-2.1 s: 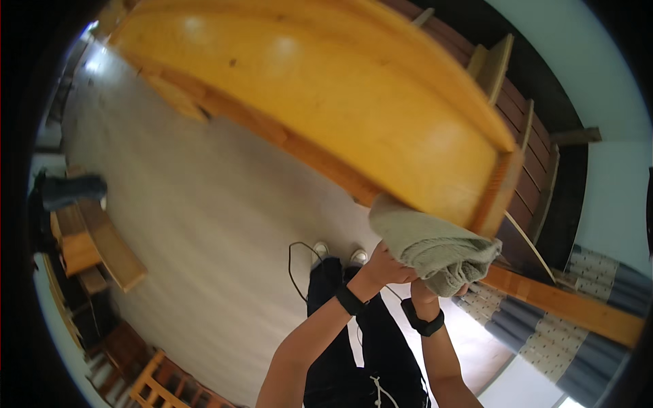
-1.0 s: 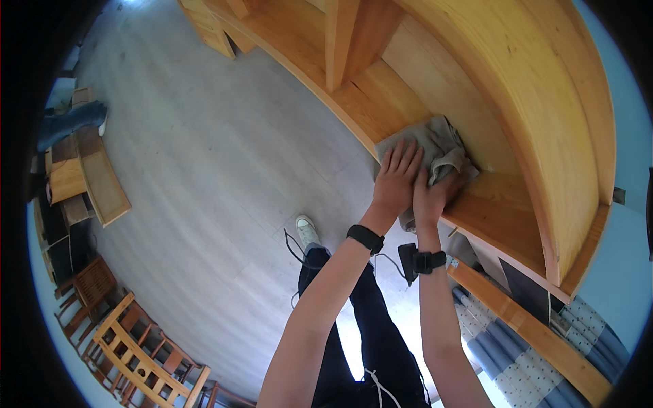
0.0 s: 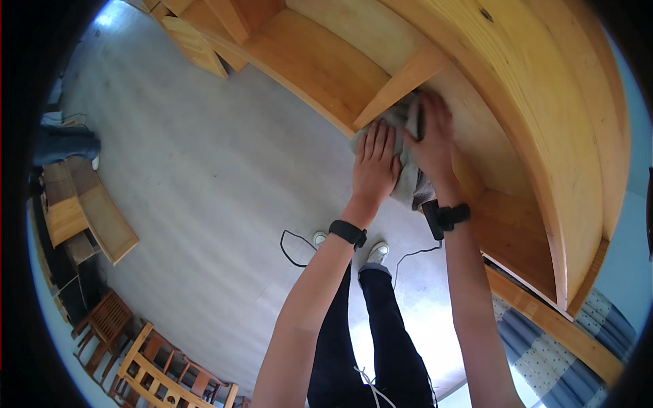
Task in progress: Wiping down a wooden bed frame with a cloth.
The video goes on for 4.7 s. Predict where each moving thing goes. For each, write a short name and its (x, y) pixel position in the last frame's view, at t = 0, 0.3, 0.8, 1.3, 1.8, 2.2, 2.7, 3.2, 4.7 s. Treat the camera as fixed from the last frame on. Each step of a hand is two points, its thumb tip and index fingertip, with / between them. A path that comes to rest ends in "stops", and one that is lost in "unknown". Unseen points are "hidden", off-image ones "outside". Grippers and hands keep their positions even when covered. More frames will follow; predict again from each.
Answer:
gray-green cleaning cloth: (399, 143) (403, 143) (435, 181) (434, 193) (422, 210) (420, 164) (414, 158) (412, 159) (394, 152)
left hand: (397, 155)/(392, 128) (396, 157)/(391, 129) (425, 201)/(431, 169) (425, 211)/(441, 182) (416, 223)/(437, 203) (411, 167)/(426, 141) (406, 163)/(421, 136) (397, 171)/(375, 159) (373, 170)/(361, 141)
right hand: (404, 130)/(425, 103) (392, 129)/(402, 102) (433, 176)/(449, 155) (439, 190)/(462, 177) (430, 220)/(450, 207) (434, 160)/(455, 146) (427, 152)/(444, 136) (429, 154)/(444, 141) (414, 155)/(436, 139)

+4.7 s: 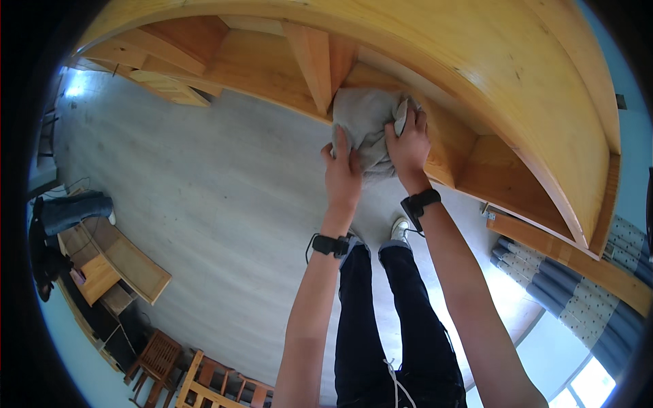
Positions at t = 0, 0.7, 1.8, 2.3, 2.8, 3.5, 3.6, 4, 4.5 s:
gray-green cleaning cloth: (370, 128) (400, 163) (380, 218) (285, 120) (273, 91) (257, 88) (257, 98) (235, 136) (272, 79)
left hand: (355, 151)/(334, 128) (381, 185)/(370, 157) (363, 223)/(360, 203) (267, 152)/(255, 122) (266, 110)/(260, 89) (234, 114)/(232, 100) (232, 123)/(231, 109) (233, 158)/(231, 144) (253, 109)/(246, 78)
right hand: (392, 125)/(409, 103) (423, 158)/(442, 133) (394, 216)/(407, 194) (292, 156)/(318, 120) (264, 99)/(300, 68) (250, 99)/(273, 62) (254, 106)/(268, 68) (243, 135)/(232, 105) (292, 92)/(308, 56)

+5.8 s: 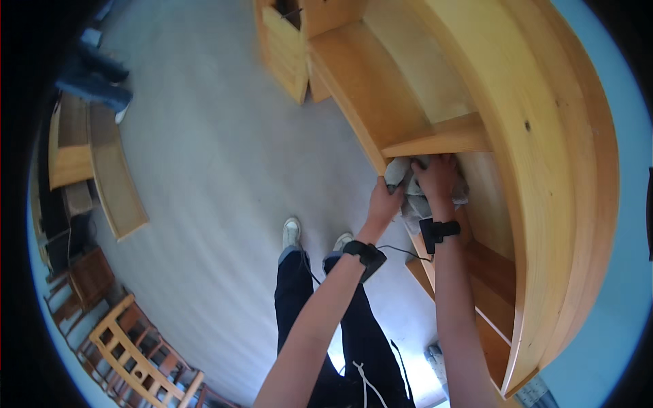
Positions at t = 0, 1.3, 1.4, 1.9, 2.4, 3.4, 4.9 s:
gray-green cleaning cloth: (418, 192) (389, 208) (399, 209) (430, 208) (436, 203) (346, 99) (315, 62)
left hand: (401, 182)/(391, 177) (364, 218)/(365, 202) (372, 218)/(369, 198) (419, 217)/(423, 181) (417, 201)/(429, 179) (319, 117)/(318, 89) (290, 69)/(288, 57)
right hand: (414, 163)/(432, 139) (381, 205)/(394, 180) (391, 209)/(409, 184) (440, 205)/(466, 207) (439, 199)/(464, 189) (360, 109)/(388, 88) (303, 60)/(323, 34)

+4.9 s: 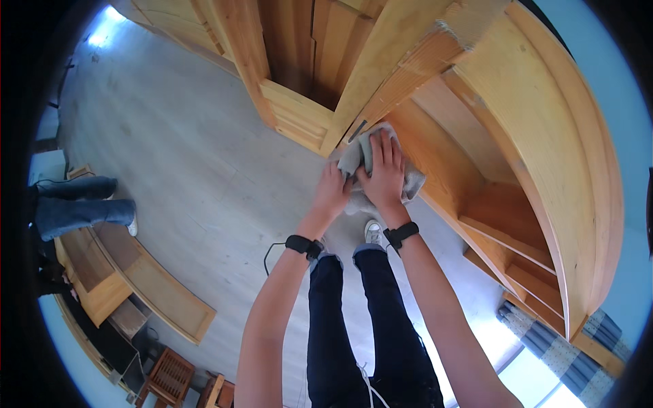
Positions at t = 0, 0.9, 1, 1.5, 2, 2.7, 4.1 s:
gray-green cleaning cloth: (375, 168) (418, 179) (414, 184) (418, 181) (426, 169) (408, 153) (565, 163)
left hand: (351, 179)/(340, 162) (399, 190)/(395, 186) (394, 189)/(392, 184) (388, 181)/(388, 176) (427, 187)/(422, 182) (404, 177)/(398, 179) (496, 187)/(482, 153)
right hand: (362, 168)/(374, 135) (434, 198)/(442, 165) (432, 208)/(441, 179) (439, 223)/(447, 207) (441, 167)/(455, 155) (390, 145)/(409, 109) (566, 148)/(607, 71)

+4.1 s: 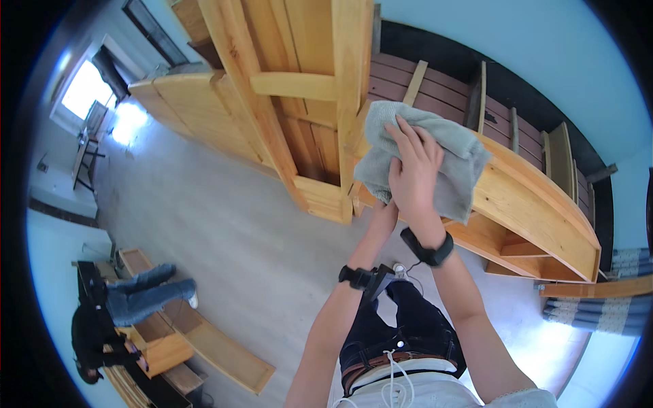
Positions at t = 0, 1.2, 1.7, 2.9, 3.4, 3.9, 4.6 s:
gray-green cleaning cloth: (418, 160) (495, 201) (518, 215) (407, 161) (487, 201) (557, 246) (565, 259)
left hand: (399, 187)/(396, 178) (482, 226)/(475, 233) (503, 244)/(494, 243) (387, 151)/(380, 132) (480, 190)/(472, 168) (560, 247)/(560, 225) (565, 263)/(570, 250)
right hand: (399, 157)/(390, 124) (493, 208)/(492, 179) (513, 221)/(528, 196) (377, 165)/(387, 137) (476, 201)/(482, 177) (556, 250)/(563, 234) (561, 262)/(575, 257)

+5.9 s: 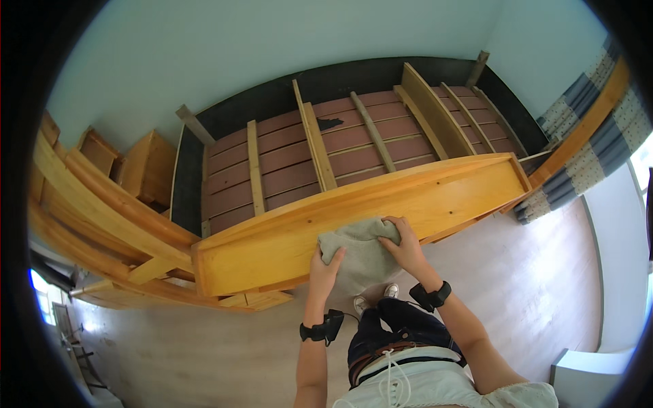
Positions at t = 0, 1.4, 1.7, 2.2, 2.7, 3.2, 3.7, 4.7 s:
gray-green cleaning cloth: (360, 253) (476, 191) (491, 187) (496, 187) (492, 194) (509, 188) (506, 191) (503, 197)
left hand: (343, 247)/(328, 234) (469, 194)/(454, 187) (488, 187)/(475, 183) (487, 195)/(477, 182) (482, 197)/(473, 183) (501, 197)/(492, 185) (497, 196)/(490, 182) (490, 197)/(482, 183)
right hand: (381, 239)/(387, 216) (481, 198)/(480, 177) (496, 193)/(501, 173) (505, 181)/(515, 161) (500, 187)/(502, 178) (512, 173)/(507, 157) (506, 175)/(502, 166) (512, 190)/(508, 172)

